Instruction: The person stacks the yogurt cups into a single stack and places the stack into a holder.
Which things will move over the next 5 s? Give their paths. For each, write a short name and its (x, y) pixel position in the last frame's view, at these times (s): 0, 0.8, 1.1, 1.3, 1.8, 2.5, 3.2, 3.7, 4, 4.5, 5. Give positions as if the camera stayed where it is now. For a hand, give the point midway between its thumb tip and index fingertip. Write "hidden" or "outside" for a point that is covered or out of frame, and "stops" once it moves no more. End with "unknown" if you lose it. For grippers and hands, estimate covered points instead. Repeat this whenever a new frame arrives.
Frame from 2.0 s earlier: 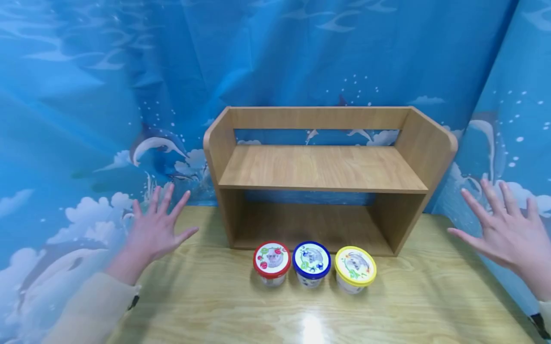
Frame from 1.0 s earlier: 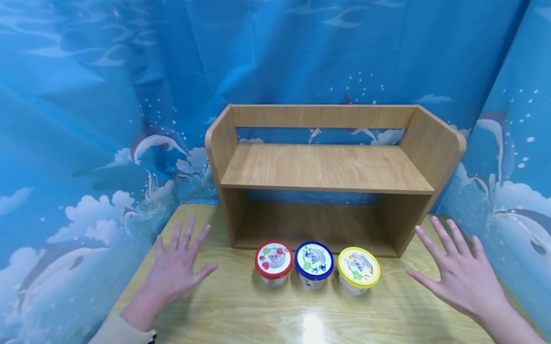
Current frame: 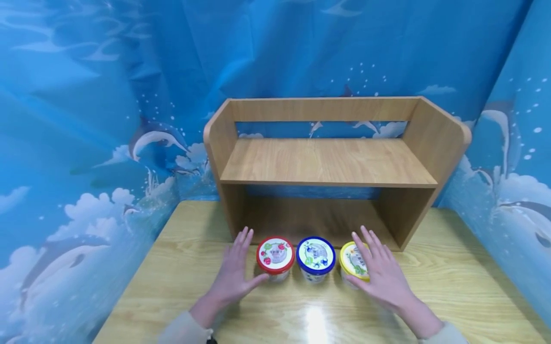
yogurt cup with yellow lid: (354, 263) (354, 263) (356, 264) (357, 264) (358, 264) (359, 264) (367, 248) (351, 239) (340, 235) (327, 231) (313, 228)
left hand: (259, 254) (271, 253) (272, 252) (272, 252) (273, 254) stops
right hand: (348, 255) (347, 260) (351, 260) (354, 260) (359, 260) (360, 262) (367, 245) (350, 236) (340, 234) (327, 229) (313, 224)

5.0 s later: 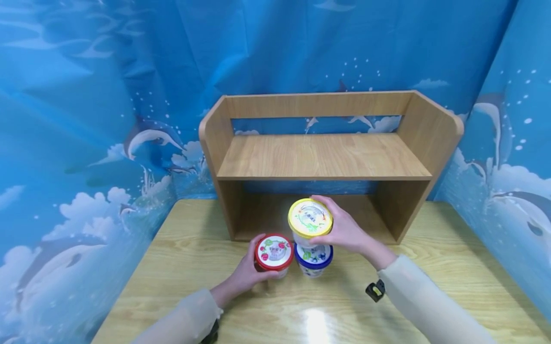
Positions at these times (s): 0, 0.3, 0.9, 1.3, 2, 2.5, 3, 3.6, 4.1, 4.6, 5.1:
yogurt cup with yellow lid: (310, 223) (303, 221) (289, 223) (281, 231) (274, 236) stops
right hand: (310, 219) (303, 218) (289, 220) (281, 227) (273, 232) (285, 231) (314, 235) (323, 251) (321, 253) (317, 252) (316, 250)

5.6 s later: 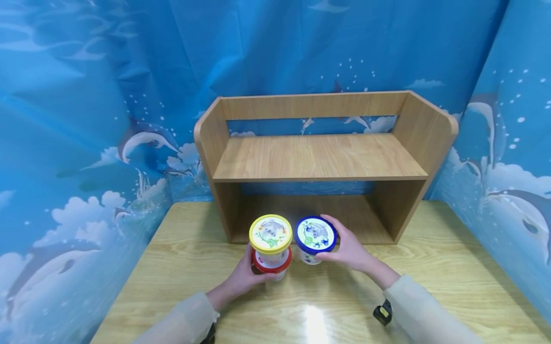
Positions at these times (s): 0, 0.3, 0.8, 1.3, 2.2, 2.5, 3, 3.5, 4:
yogurt cup with blue lid: (315, 239) (319, 228) (318, 207) (302, 198) (272, 211) (270, 215) stops
right hand: (317, 235) (321, 223) (320, 202) (305, 192) (275, 203) (272, 205) (273, 205) (302, 199) (349, 186)

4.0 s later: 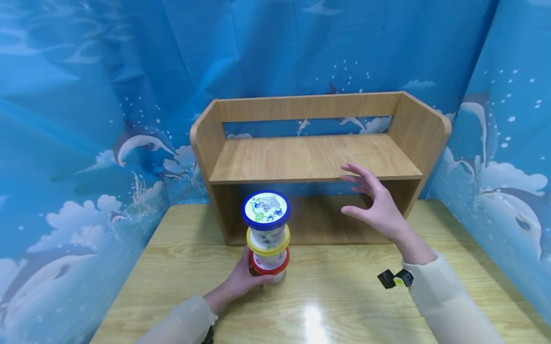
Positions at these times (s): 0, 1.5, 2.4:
right hand: (345, 186) (443, 124) (442, 127)

